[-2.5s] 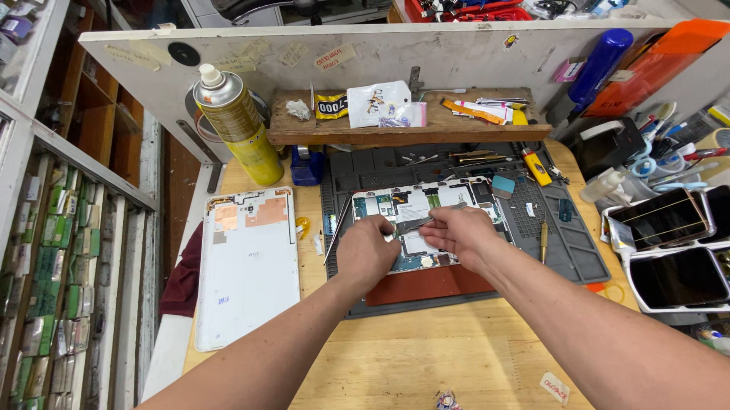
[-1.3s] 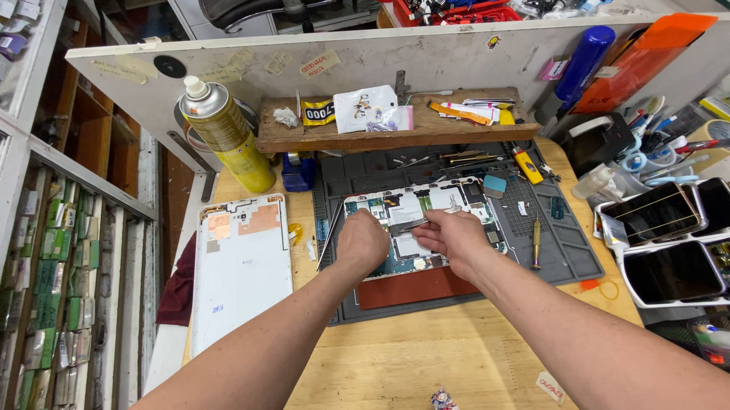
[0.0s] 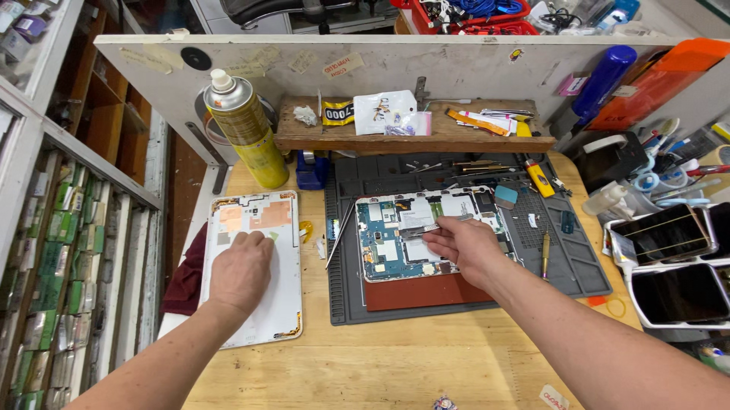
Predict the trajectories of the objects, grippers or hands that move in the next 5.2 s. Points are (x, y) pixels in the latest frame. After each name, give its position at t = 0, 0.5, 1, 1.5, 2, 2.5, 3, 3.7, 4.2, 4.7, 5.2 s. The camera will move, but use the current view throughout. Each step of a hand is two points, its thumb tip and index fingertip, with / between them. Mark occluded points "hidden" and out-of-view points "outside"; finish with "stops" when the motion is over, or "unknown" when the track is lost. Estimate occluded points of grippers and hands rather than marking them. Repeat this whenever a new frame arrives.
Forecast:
flat metal tweezers: (431, 228) (421, 216) (423, 201) (449, 232) (442, 208) (425, 208) (409, 208) (383, 220) (394, 206) (400, 224) (402, 223)
left hand: (263, 256)/(266, 255) (314, 236)/(310, 229) (388, 231)/(390, 236) (381, 219)/(390, 226) (384, 227)/(396, 232) (392, 226)/(396, 229) (378, 240)/(375, 234) (391, 253)/(375, 240) (385, 256)/(373, 239) (383, 259)/(373, 238) (405, 249)/(393, 233)
right hand: (445, 219)/(440, 224) (421, 225)/(417, 217) (415, 205)/(412, 216) (454, 193)/(442, 220) (436, 205)/(428, 225) (427, 211)/(424, 230) (405, 232)/(409, 230) (395, 240)/(399, 226) (408, 224)/(408, 220) (413, 242)/(413, 226) (416, 237)/(414, 224)

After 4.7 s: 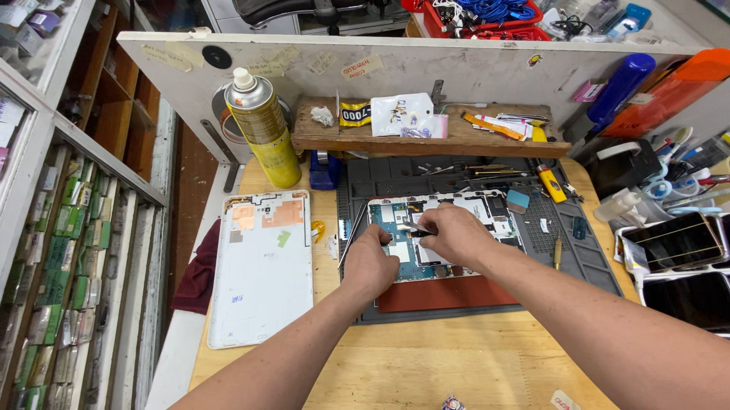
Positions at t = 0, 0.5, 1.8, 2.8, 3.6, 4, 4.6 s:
flat metal tweezers: (409, 227) (412, 225) (534, 203) (481, 222) (475, 213) (448, 197) (445, 198)
left hand: (392, 261)/(383, 240) (416, 252)/(402, 236) (388, 247)/(386, 246) (385, 248)/(382, 255) (381, 247)/(379, 254) stops
right hand: (423, 245)/(423, 229) (425, 239)/(423, 227) (517, 208)/(519, 210) (471, 236)/(468, 239) (462, 220)/(459, 234) (457, 182)/(443, 194) (456, 184)/(446, 195)

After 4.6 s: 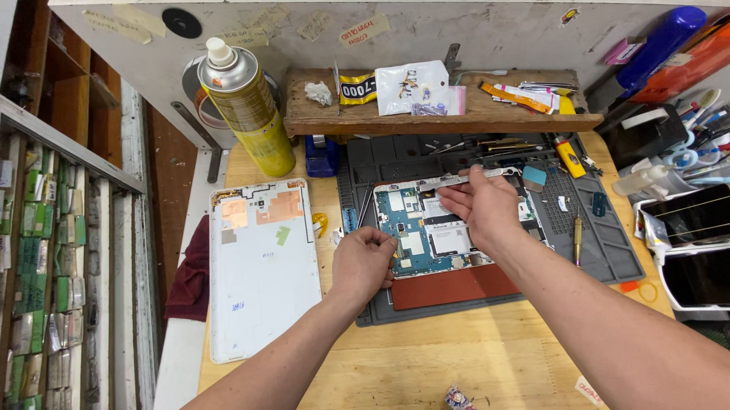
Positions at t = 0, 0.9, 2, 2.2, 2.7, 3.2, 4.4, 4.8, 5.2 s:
left hand: (395, 241)/(392, 250) (395, 242)/(392, 250) (396, 242)/(393, 251) (395, 242)/(394, 251) (414, 196)/(410, 195) (415, 195)/(412, 189) (420, 191)/(402, 184) (390, 180)/(379, 182) (276, 233)/(272, 238)

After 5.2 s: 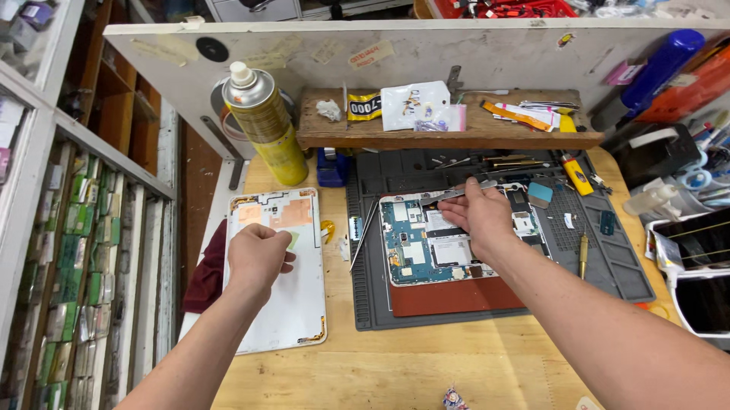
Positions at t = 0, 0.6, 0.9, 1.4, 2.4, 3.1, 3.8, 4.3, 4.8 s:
flat metal tweezers: (456, 191) (457, 184) (432, 179) (432, 185) (432, 197) (430, 196) (435, 201) (433, 200) (457, 193)
left hand: (286, 237)/(282, 241) (287, 258)/(284, 263) (354, 267)/(346, 259) (421, 295)/(376, 220) (424, 296)/(379, 217) (425, 296)/(379, 219) (426, 245)/(393, 210) (427, 243)/(411, 201) (419, 202)/(425, 215)
right hand: (472, 178)/(463, 192) (442, 200)/(437, 197) (423, 206)/(427, 200) (409, 211)/(415, 200) (432, 213)/(438, 203) (429, 208)/(430, 207) (425, 210)/(427, 203) (432, 207)/(435, 202) (469, 185)/(460, 196)

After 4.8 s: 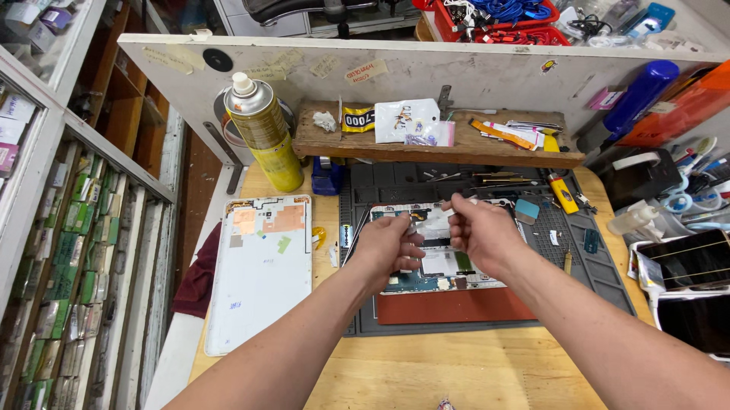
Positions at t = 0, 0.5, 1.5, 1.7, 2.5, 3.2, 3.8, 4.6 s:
flat metal tweezers: (443, 206) (416, 219) hidden hidden hidden hidden (394, 213) (390, 213)
left hand: (406, 214)/(412, 227) (419, 223)/(417, 222) (403, 229)/(398, 210) (401, 229)/(397, 208) (398, 225)/(395, 210) stops
right hand: (454, 199)/(445, 210) (421, 241)/(421, 238) (423, 235)/(425, 225) (421, 234)/(421, 213) (421, 241)/(416, 214) (420, 240)/(416, 214) (419, 241)/(418, 213) (420, 240)/(410, 211)

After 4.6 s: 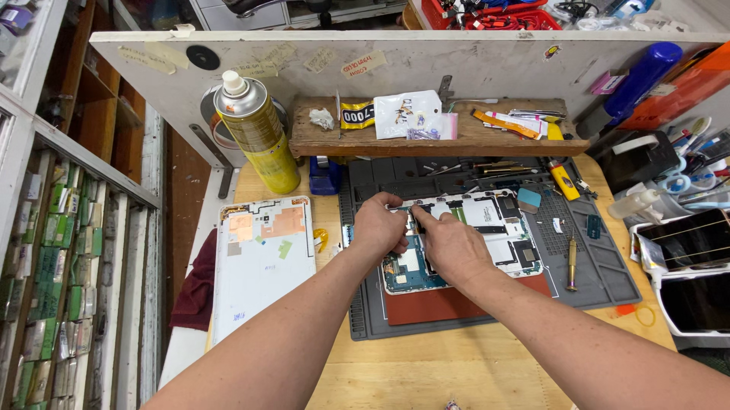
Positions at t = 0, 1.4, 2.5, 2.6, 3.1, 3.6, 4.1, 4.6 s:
flat metal tweezers: (396, 208) hidden (555, 235) (561, 240) (564, 264) (559, 251) (552, 240) (556, 252)
left hand: (402, 217)/(401, 202) (399, 204)/(404, 205) (401, 210)/(401, 212) (396, 212)/(395, 216) (410, 250)/(416, 221) (409, 257)/(414, 237) (421, 261)/(420, 249) (410, 250)/(401, 243)
right hand: (428, 234)/(416, 205) (438, 222)/(431, 199) (551, 244)/(552, 247) (556, 249)/(558, 255) (547, 255)/(557, 249) (545, 256)/(558, 247) (545, 254)/(556, 246) (503, 242)/(504, 230)

